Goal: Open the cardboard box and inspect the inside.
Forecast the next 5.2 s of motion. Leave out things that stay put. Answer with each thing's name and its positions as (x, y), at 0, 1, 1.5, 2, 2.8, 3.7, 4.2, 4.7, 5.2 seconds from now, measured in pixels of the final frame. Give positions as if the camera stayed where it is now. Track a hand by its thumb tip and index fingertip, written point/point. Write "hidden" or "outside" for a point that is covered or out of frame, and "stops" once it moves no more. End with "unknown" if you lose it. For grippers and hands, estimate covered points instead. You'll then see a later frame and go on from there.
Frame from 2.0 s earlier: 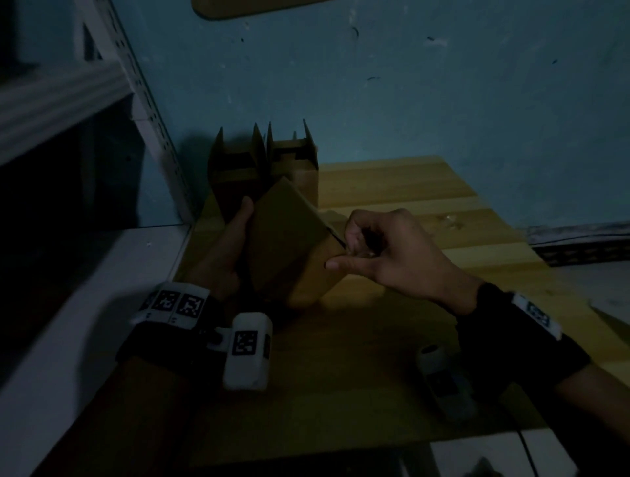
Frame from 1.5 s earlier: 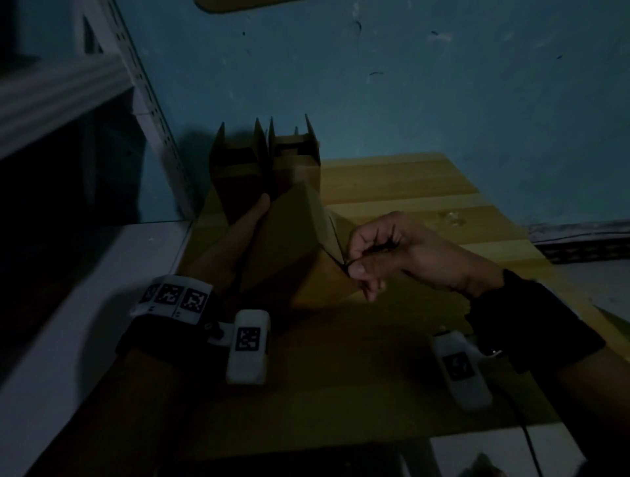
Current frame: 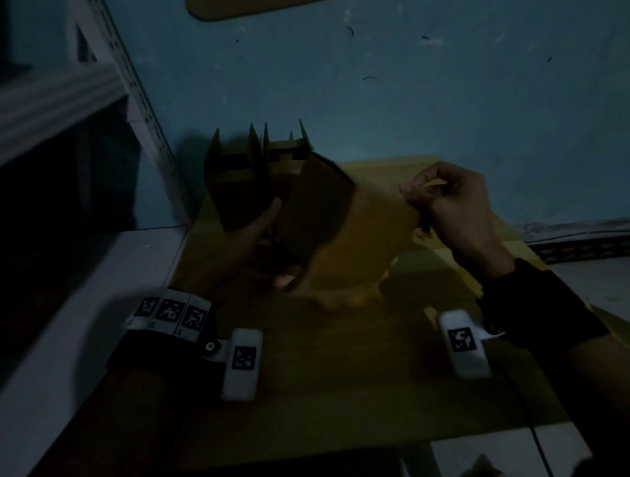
brown cardboard box: (343, 226) (319, 203) (321, 209) (310, 207) (310, 209) (313, 208) stops
clear packing tape: (406, 195) (365, 201) (375, 204) (392, 200) (389, 200) (382, 216) (382, 219) (382, 220) (383, 225)
left hand: (280, 207)/(295, 225) (303, 260)/(276, 176) (302, 257)/(281, 178) (294, 246)/(269, 174) (296, 264)/(273, 183) (295, 260)/(275, 181) stops
right hand: (403, 183)/(416, 194) (400, 187)/(408, 190) (409, 186)/(409, 184) (439, 189)/(437, 180) (431, 179)/(427, 205) (432, 234)/(448, 205) (430, 232)/(439, 221) (440, 214)/(443, 204) (448, 214)/(447, 208)

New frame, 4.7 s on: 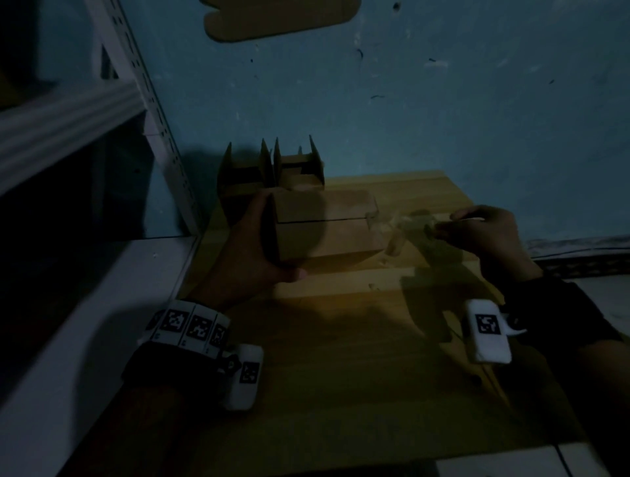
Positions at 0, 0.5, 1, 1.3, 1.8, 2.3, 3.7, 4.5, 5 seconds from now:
brown cardboard box: (326, 224) (328, 225) (337, 231) (335, 230) (321, 224) (315, 218) (317, 218) (323, 221) (331, 224)
clear packing tape: (393, 236) (394, 240) (397, 260) (398, 272) (387, 225) (377, 214) (435, 239) (446, 235) (435, 234)
left hand: (307, 274)/(290, 197) (307, 275)/(293, 198) (319, 278)/(303, 201) (318, 278)/(301, 200) (302, 276)/(285, 197) (314, 258)/(287, 174) (302, 271)/(286, 198) (311, 275)/(294, 199) (321, 276)/(302, 202)
right hand: (447, 229)/(451, 220) (456, 229)/(455, 223) (354, 213)/(390, 228) (369, 228)/(401, 252) (393, 214)/(404, 237) (386, 214)/(394, 226) (430, 248)/(433, 239) (439, 239)/(446, 238) (435, 245)/(433, 238)

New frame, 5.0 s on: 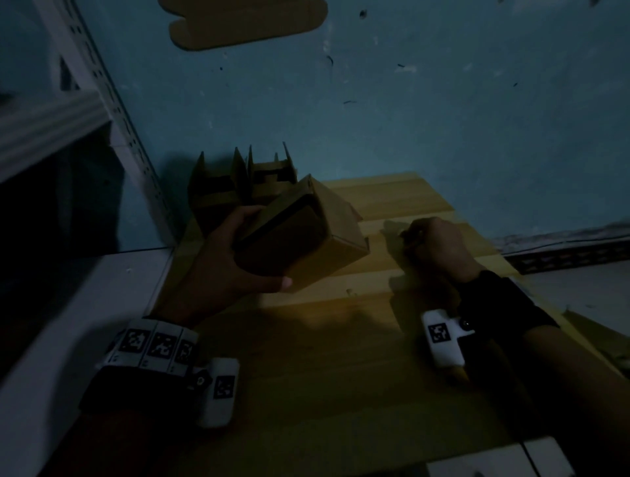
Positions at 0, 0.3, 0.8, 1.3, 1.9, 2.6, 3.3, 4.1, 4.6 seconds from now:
brown cardboard box: (301, 232) (302, 233) (307, 231) (312, 231) (312, 231) (311, 232) (312, 233) (321, 233) (311, 246)
clear packing tape: (409, 236) (409, 236) (437, 218) (425, 237) (420, 223) (440, 238) (458, 251) (451, 245) (451, 245)
left hand: (292, 286)/(272, 211) (289, 285)/(272, 212) (291, 280)/(275, 209) (298, 281)/(281, 209) (306, 285)/(281, 208) (299, 281)/(282, 210) (301, 282)/(283, 210) (290, 240)/(279, 200) (294, 261)/(276, 213)
right hand: (410, 247)/(408, 240) (409, 241)/(414, 239) (433, 225)/(432, 228) (419, 238)/(420, 244) (416, 221)/(415, 231) (433, 200)/(431, 232) (451, 269)/(456, 271) (365, 200)/(360, 191) (323, 271)/(344, 201)

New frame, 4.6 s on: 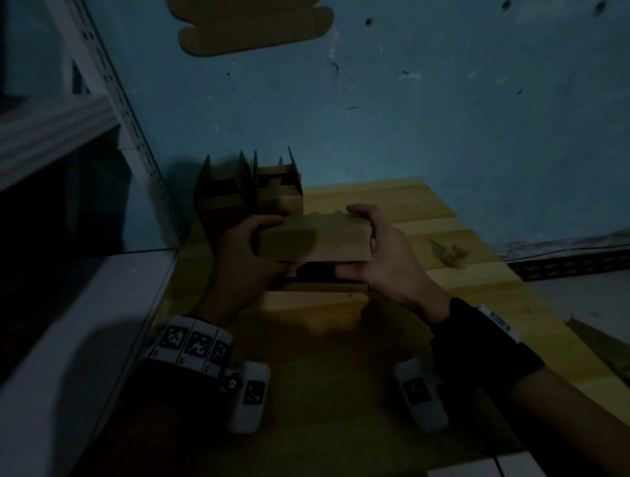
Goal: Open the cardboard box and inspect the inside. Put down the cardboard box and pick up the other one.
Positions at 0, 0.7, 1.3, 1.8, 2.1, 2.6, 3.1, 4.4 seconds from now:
brown cardboard box: (315, 250) (326, 252) (337, 224) (348, 223) (355, 233) (343, 261) (326, 235) (325, 233)
left hand: (298, 265)/(281, 217) (283, 255)/(287, 210) (263, 227)/(275, 229) (274, 235)/(295, 238) (282, 232)/(275, 227) (287, 223)/(303, 235) (298, 230)/(286, 227) (286, 270)/(272, 219)
right hand: (326, 275)/(348, 207) (381, 259)/(355, 202) (396, 201)/(360, 202) (412, 190)/(367, 199) (414, 180)/(372, 200) (377, 238)/(358, 189) (377, 214)/(356, 193) (410, 209)/(361, 221)

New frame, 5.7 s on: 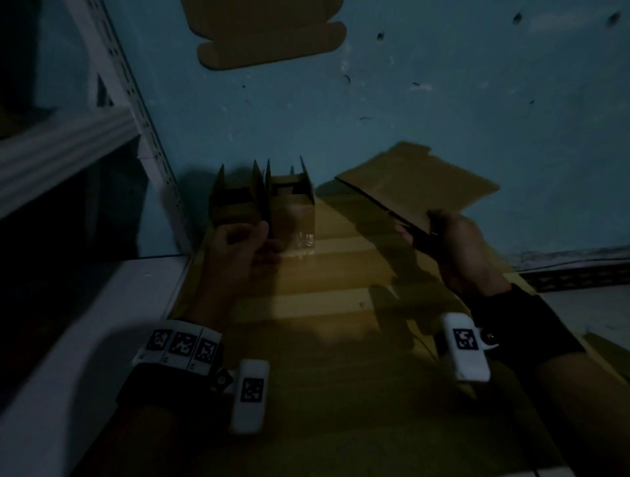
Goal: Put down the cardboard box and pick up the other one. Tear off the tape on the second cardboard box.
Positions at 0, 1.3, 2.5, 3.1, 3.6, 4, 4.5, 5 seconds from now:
brown cardboard box: (417, 187) (401, 210) stops
brown cardboard box with raised flaps: (291, 208) (291, 208) (293, 212) (336, 246) (332, 242) (331, 250) (341, 236) (348, 233)
left hand: (263, 223)/(258, 226) (251, 233)/(244, 229) (224, 237)/(220, 233) (277, 249)/(267, 241) (313, 256)/(285, 234) (313, 244)/(311, 246) (308, 241)/(316, 245) (315, 244)/(322, 252)
right hand: (427, 212)/(417, 210) (383, 233)/(376, 235) (285, 222)/(303, 203) (383, 247)/(372, 245) (356, 257)/(395, 189) (362, 242)/(360, 213) (369, 236)/(369, 222) (374, 228)/(362, 224)

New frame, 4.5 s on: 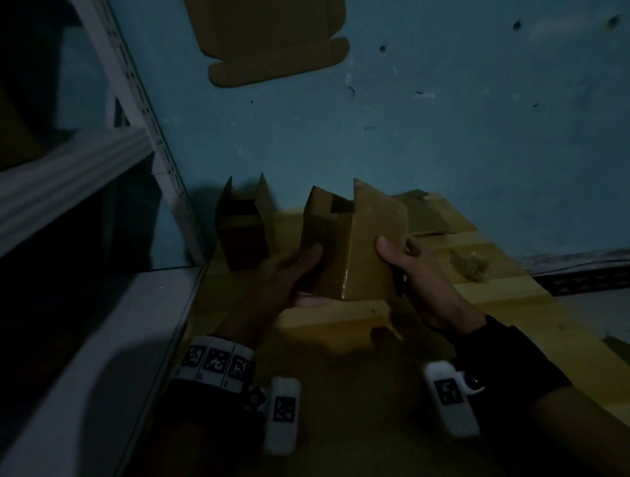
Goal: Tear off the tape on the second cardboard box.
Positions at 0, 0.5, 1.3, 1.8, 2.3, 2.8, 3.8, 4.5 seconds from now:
brown cardboard box with raised flaps: (352, 244) (359, 241) (359, 247) (361, 242) (370, 234) (374, 231) (397, 226) (376, 224)
left hand: (321, 249)/(327, 253) (327, 252)/(333, 260) (315, 268)/(326, 257) (307, 267)/(321, 264) (321, 246)/(324, 237) (332, 272)/(324, 229) (356, 286)/(343, 237) (321, 254)/(312, 225)
right hand: (380, 243)/(379, 229) (385, 235)/(372, 232) (380, 243)/(375, 226) (378, 237)/(376, 221) (401, 221)/(379, 226) (427, 217)/(398, 217) (399, 245)/(398, 242) (409, 220)/(392, 215)

